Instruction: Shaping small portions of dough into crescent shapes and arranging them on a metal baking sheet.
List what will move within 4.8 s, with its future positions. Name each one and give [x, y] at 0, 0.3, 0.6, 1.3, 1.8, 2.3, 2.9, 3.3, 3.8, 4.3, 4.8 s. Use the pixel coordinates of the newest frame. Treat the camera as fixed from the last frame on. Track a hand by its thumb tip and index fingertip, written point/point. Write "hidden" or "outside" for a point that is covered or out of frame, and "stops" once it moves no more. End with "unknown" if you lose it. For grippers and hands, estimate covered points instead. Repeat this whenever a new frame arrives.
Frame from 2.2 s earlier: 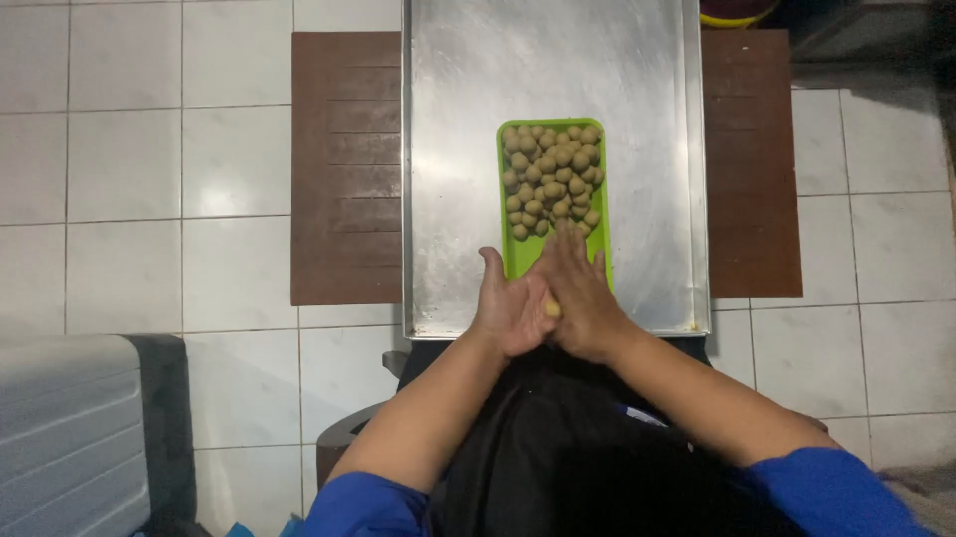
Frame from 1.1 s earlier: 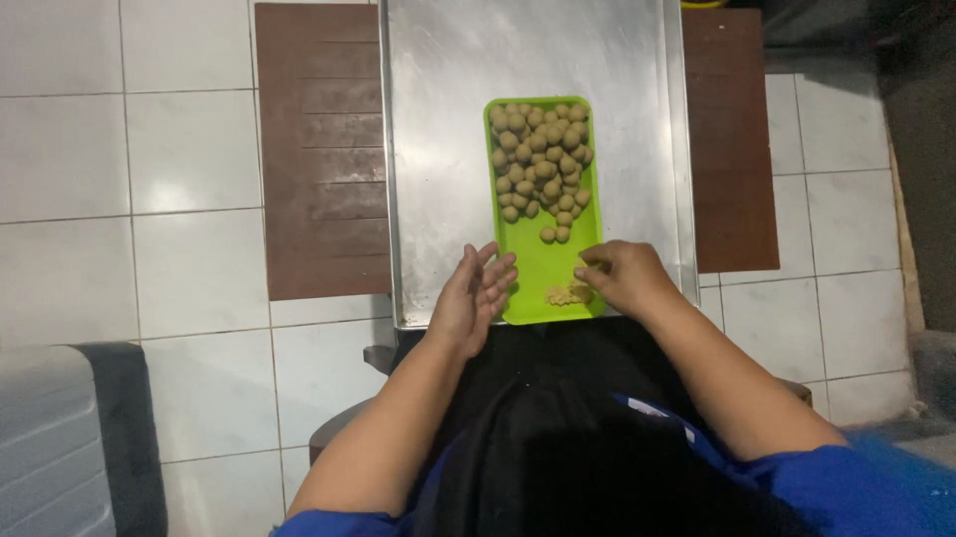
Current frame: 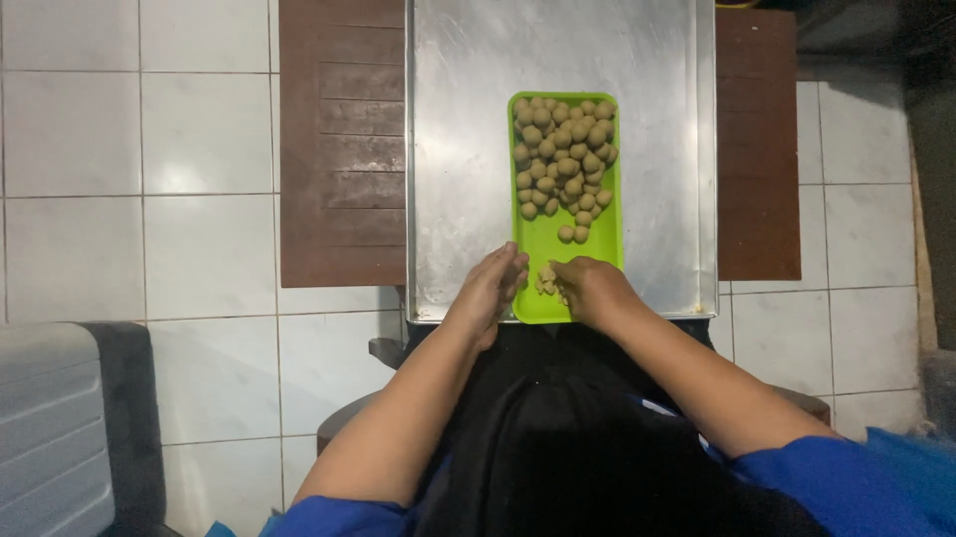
small tan dough ball: [590, 277] [588, 279] hidden hidden hidden [582, 289] [567, 275] [569, 281] [569, 277] [569, 272] [555, 277]
right hand: [567, 289]/[552, 269] [586, 283]/[588, 267] [565, 304]/[575, 282] [540, 292]/[537, 279] [544, 297]/[546, 287] [591, 299]/[590, 281] [573, 283]/[567, 269] [575, 285]/[566, 274] [565, 298]/[558, 287] [570, 276]/[564, 257] [560, 298]/[556, 280]

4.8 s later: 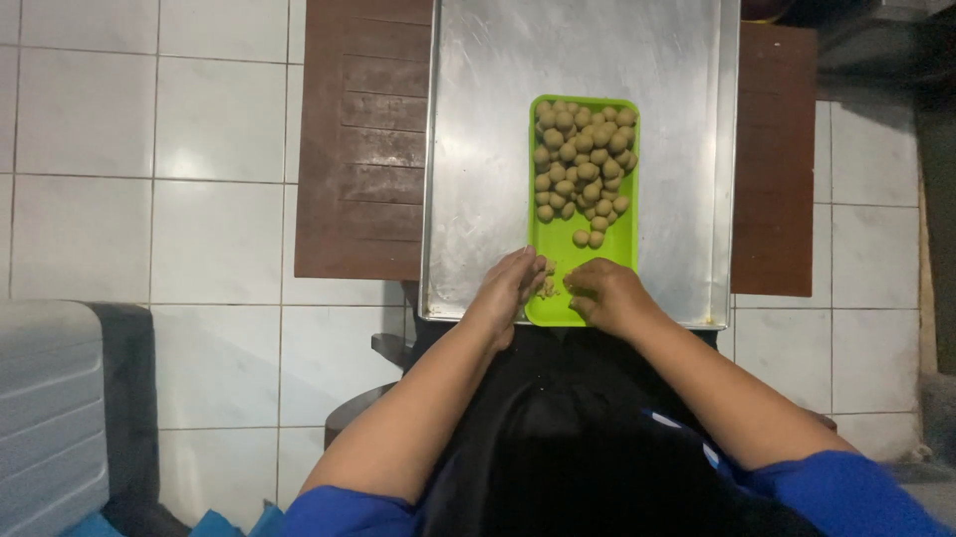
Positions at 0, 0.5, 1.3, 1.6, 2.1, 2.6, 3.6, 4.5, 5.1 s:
small tan dough ball: [568, 280] [564, 279] [558, 276] [573, 281] [573, 280] [570, 276] [575, 277] [607, 291] hidden
left hand: [533, 241]/[533, 247] [535, 240]/[533, 247] [538, 243]/[535, 249] [538, 246]/[533, 250] [537, 245]/[534, 250] [538, 243]/[536, 249] [541, 244]/[539, 250] [580, 216]/[649, 230] [569, 226]/[616, 217]
right hand: [571, 302]/[569, 284] [554, 272]/[551, 267] [560, 278]/[558, 268] [588, 278]/[579, 269] [583, 290]/[579, 271] [573, 287]/[572, 285] [583, 288]/[580, 268] [627, 276]/[634, 228] [577, 363]/[602, 239]

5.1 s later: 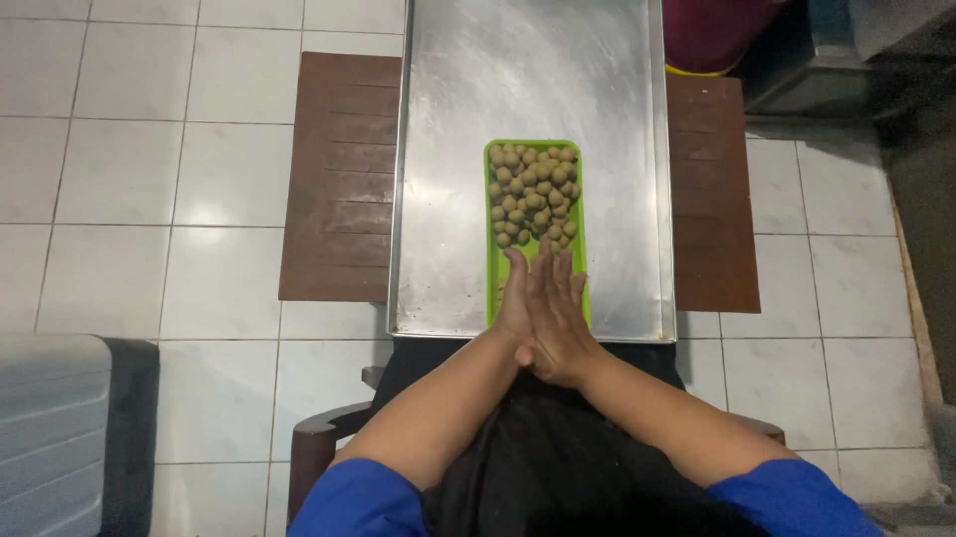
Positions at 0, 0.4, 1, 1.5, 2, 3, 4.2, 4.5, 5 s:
left hand: [502, 244]/[554, 239] [494, 282]/[555, 242] [501, 335]/[536, 238] [483, 242]/[561, 238] [501, 239]/[578, 248] [484, 240]/[574, 250] [485, 233]/[580, 253] [485, 249]/[574, 258] [509, 259]/[592, 273]
right hand: [512, 365]/[537, 257] [516, 314]/[555, 229] [501, 353]/[531, 263] [512, 345]/[537, 254] [528, 286]/[570, 213] [499, 355]/[522, 264] [505, 352]/[531, 264] [494, 368]/[509, 275] [524, 356]/[551, 262]

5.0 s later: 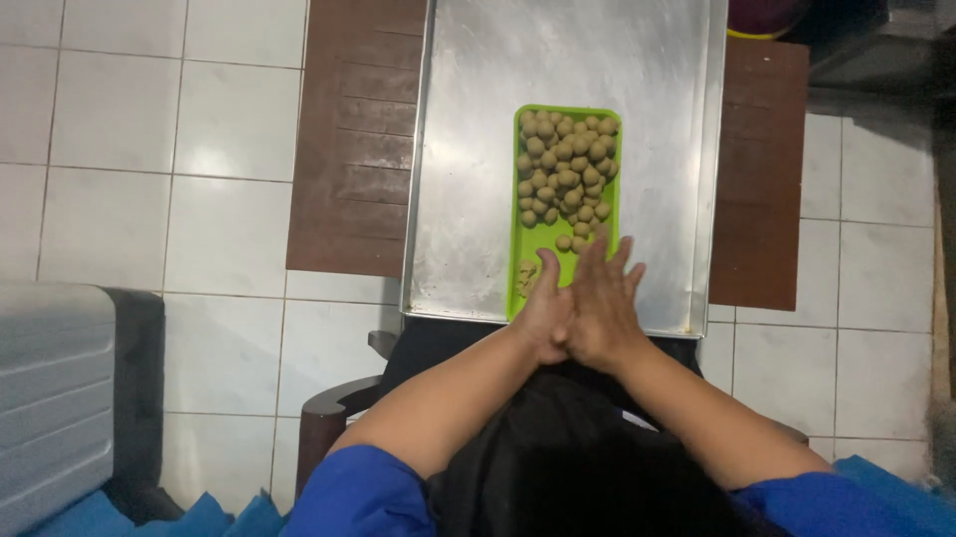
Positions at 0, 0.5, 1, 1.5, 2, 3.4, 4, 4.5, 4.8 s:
left hand: [538, 238]/[626, 260] [542, 236]/[623, 253] [534, 213]/[627, 241] [517, 218]/[606, 238] [524, 227]/[600, 239] [514, 223]/[594, 240] [522, 232]/[608, 235] [519, 225]/[608, 245] [487, 233]/[570, 238]
right hand: [546, 343]/[583, 244] [555, 280]/[606, 202] [513, 357]/[537, 246] [532, 330]/[558, 242] [565, 285]/[609, 205] [514, 361]/[525, 259] [557, 271]/[603, 190] [538, 277]/[565, 209] [587, 260]/[606, 210]

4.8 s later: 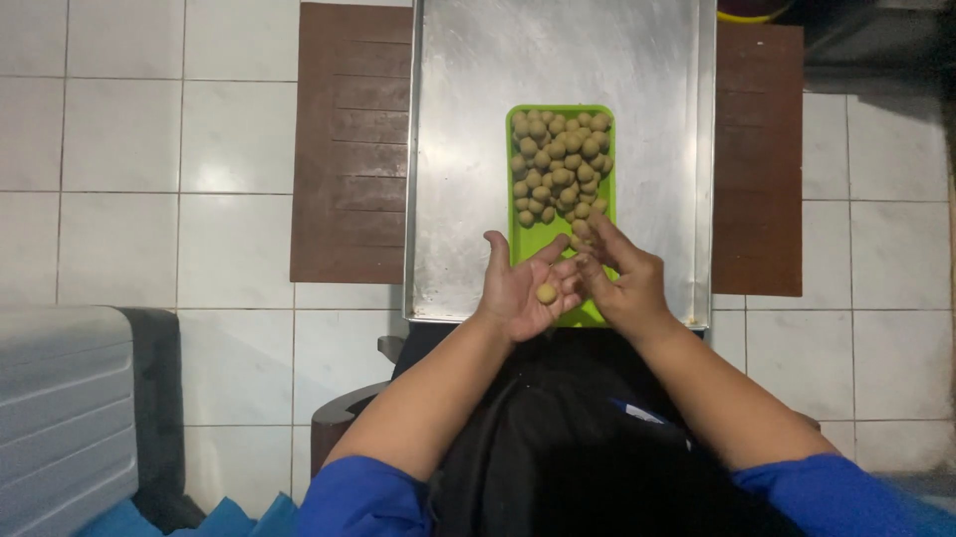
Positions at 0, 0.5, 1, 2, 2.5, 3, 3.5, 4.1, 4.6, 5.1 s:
small tan dough ball: [547, 294] [568, 279] [552, 226] stops
clump of tan dough scraps: [520, 278] [520, 278] [520, 278] [536, 289] [535, 285] [552, 280] [572, 275] hidden hidden hidden
left hand: [481, 239]/[566, 237] [477, 225]/[521, 226] [490, 230]/[500, 234] [502, 228]/[509, 235] [512, 242]/[515, 246] [541, 236]/[576, 249] [526, 242]/[538, 235] [491, 239]/[576, 244] [493, 238]/[559, 227] [524, 227]/[585, 223]
right hand: [580, 259]/[595, 208] [561, 286]/[565, 266] [529, 308]/[528, 263] [556, 291]/[557, 271] [535, 288]/[536, 274] [548, 296]/[539, 293] [571, 279]/[570, 260] [516, 330]/[502, 243] [512, 335]/[546, 239] [557, 238]/[576, 187]

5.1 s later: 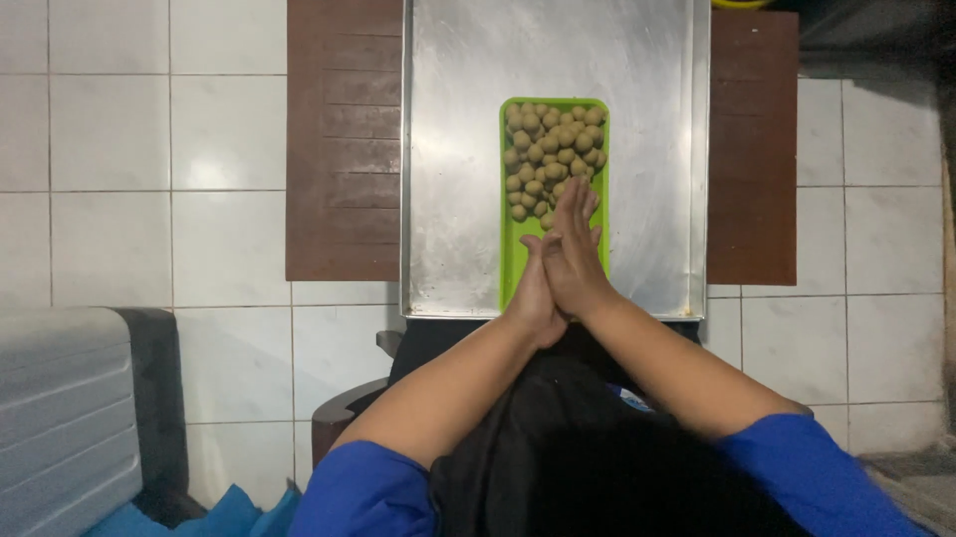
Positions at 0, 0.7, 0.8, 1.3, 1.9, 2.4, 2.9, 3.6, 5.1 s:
left hand: [519, 224]/[580, 218] [522, 217]/[589, 219] [523, 267]/[561, 191] [498, 233]/[577, 229] [511, 267]/[587, 215] [507, 230]/[592, 241] [495, 229]/[601, 230] [506, 250]/[571, 243] [493, 342]/[493, 246]
right hand: [551, 235]/[570, 183] [531, 256]/[567, 189] [517, 316]/[545, 221] [516, 370]/[536, 256] [518, 278]/[574, 201] [511, 376]/[537, 261] [520, 340]/[555, 240] [511, 380]/[511, 282] [501, 308]/[533, 212]

